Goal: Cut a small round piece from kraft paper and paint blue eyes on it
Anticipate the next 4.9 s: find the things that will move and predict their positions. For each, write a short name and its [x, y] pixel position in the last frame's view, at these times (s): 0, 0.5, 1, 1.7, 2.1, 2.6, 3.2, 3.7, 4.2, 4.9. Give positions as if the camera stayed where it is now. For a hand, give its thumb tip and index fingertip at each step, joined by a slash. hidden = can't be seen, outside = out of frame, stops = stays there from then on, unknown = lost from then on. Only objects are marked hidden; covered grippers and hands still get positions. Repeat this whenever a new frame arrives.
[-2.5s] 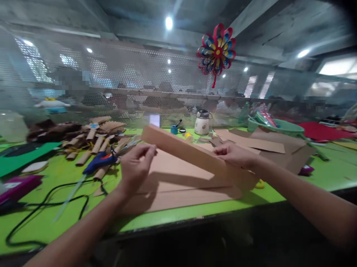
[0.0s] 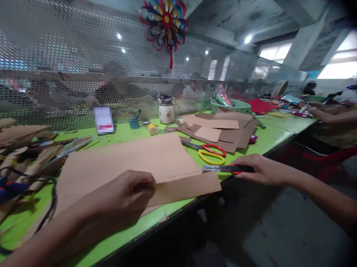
red and black utility knife: [230, 169] [238, 184] [235, 188] [235, 190] [242, 194] [239, 198] [230, 199] [222, 200] [233, 191] [229, 200]
long kraft paper strip: [153, 196] [154, 196] [153, 194] [143, 212] [140, 214] [135, 215] [134, 218] [132, 219] [147, 208] [154, 204]
left hand: [151, 191]/[150, 199] [154, 190]/[146, 198] [184, 193]/[189, 195] [202, 236]/[201, 183] unknown
right hand: [237, 175]/[228, 169] [242, 190]/[235, 186] [239, 195]/[231, 190] [236, 196]/[229, 190] [248, 201]/[240, 195] [244, 207]/[237, 201] [234, 208]/[229, 201] [222, 209]/[220, 203] [231, 199]/[232, 195] [229, 210]/[230, 207]

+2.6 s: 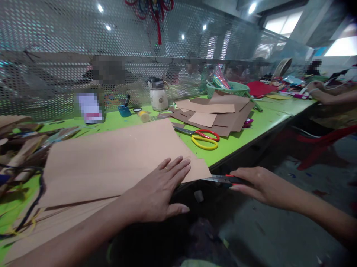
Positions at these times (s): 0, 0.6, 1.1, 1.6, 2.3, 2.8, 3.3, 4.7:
red and black utility knife: [228, 179] [219, 181] [211, 182] [223, 174] [218, 182] [204, 186] [200, 187] [206, 194]
long kraft paper strip: [124, 200] [122, 202] [121, 204] [135, 193] [143, 189] [143, 191] [142, 192] [148, 192]
right hand: [231, 187]/[226, 182] [222, 188]/[219, 182] [210, 190]/[209, 185] [220, 180]/[221, 177] [217, 190]/[219, 187] [201, 194]/[206, 190] [198, 196]/[201, 191] [206, 204]/[212, 199]

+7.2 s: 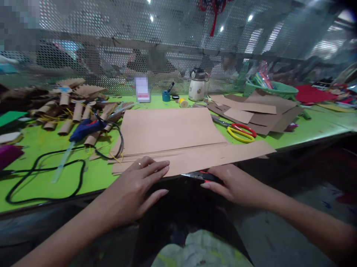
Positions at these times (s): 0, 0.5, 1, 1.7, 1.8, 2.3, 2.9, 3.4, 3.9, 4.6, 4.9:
red and black utility knife: [204, 177] [214, 172] [207, 176] [210, 177] [210, 181] [207, 180] [200, 184] [190, 187] [187, 191] [223, 98] [220, 107]
long kraft paper strip: [201, 160] [203, 159] [209, 158] [219, 151] [219, 152] [217, 153] [216, 154] [217, 157] [218, 155] [209, 157] [215, 157]
left hand: [163, 189]/[170, 168] [170, 192]/[174, 170] [167, 164]/[169, 163] [170, 168]/[179, 159] [170, 170]/[179, 166] [164, 170]/[176, 170] [164, 169]/[177, 171] [165, 170]/[177, 172] [165, 170]/[177, 171] [182, 179]/[177, 172] [178, 176]/[177, 169]
right hand: [203, 185]/[208, 183] [212, 181]/[217, 181] [208, 184]/[211, 180] [214, 185]/[215, 181] [211, 188]/[212, 187] [207, 187]/[207, 183] [201, 192]/[203, 188] [191, 195]/[197, 195] [185, 202]/[191, 201] [223, 102]/[224, 102] [222, 106]/[222, 103]

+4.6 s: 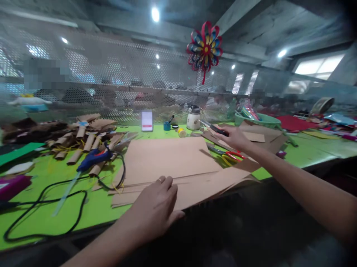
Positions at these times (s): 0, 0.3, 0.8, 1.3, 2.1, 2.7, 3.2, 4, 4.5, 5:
red and black utility knife: [216, 130] [216, 136] [215, 141] stops
long kraft paper strip: [206, 187] [212, 187] [197, 184] [195, 158] [196, 147] [176, 147] [183, 160] [173, 153] [177, 152] [170, 152]
long kraft paper strip: hidden hidden hidden hidden hidden [189, 149] [227, 113] [232, 138] stops
left hand: [181, 212]/[176, 203] [176, 208]/[176, 200] [178, 197]/[177, 190] [175, 170]/[173, 159] [183, 136]/[186, 137] [162, 137]/[165, 139] [162, 137]/[165, 138] [148, 135]/[151, 136] [169, 142]/[172, 143] [163, 140]/[166, 142]
right hand: [216, 134]/[217, 134] [216, 136]/[216, 133] [229, 192]/[220, 174] [232, 175]/[225, 173] [207, 162]/[212, 172] [195, 149]/[202, 156] [225, 114]/[225, 114] [186, 156]/[191, 159] [184, 145]/[179, 155] [182, 164]/[181, 167]

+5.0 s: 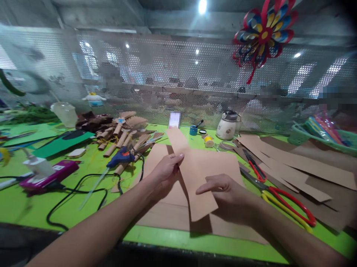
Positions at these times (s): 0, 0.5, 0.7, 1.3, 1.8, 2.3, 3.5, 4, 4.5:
long kraft paper strip: [191, 171] [182, 166] [180, 157] [184, 154] [181, 159] [185, 161] [184, 158] [186, 158] [188, 157]
left hand: [185, 152]/[189, 153] [177, 145]/[181, 145] [171, 142]/[175, 142] [172, 146]/[174, 146] [173, 144]/[176, 144] [178, 148]/[181, 148] [190, 158]/[194, 158] [190, 157]/[194, 156] [187, 154]/[191, 154]
right hand: [202, 199]/[200, 200] [203, 206]/[202, 202] [206, 189]/[205, 180] [218, 159]/[215, 158] [218, 173]/[217, 173] [217, 169]/[212, 172] [211, 179]/[206, 178] [216, 181]/[204, 176] [214, 177]/[210, 176]

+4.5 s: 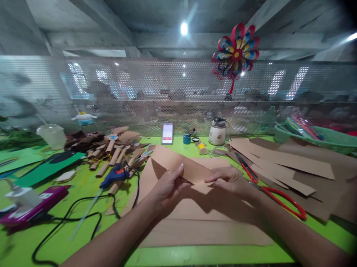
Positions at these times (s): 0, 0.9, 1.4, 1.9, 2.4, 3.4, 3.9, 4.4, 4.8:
long kraft paper strip: [184, 168] [178, 161] [181, 168] [181, 173] [177, 177] [179, 179] [182, 180] [188, 181] [187, 181]
left hand: [183, 165]/[187, 164] [171, 160]/[173, 160] [191, 175]/[194, 179] [190, 176]/[190, 174] [195, 182]/[193, 173] [199, 192]/[200, 183] [199, 191]/[199, 183] [200, 195]/[200, 185] [201, 193]/[201, 183]
right hand: [210, 184]/[206, 184] [222, 158]/[218, 160] [225, 164]/[226, 172] [227, 171]/[227, 176] [224, 179]/[227, 184] [232, 185]/[229, 182] [229, 171]/[221, 167] [228, 181]/[220, 175] [227, 179]/[221, 176]

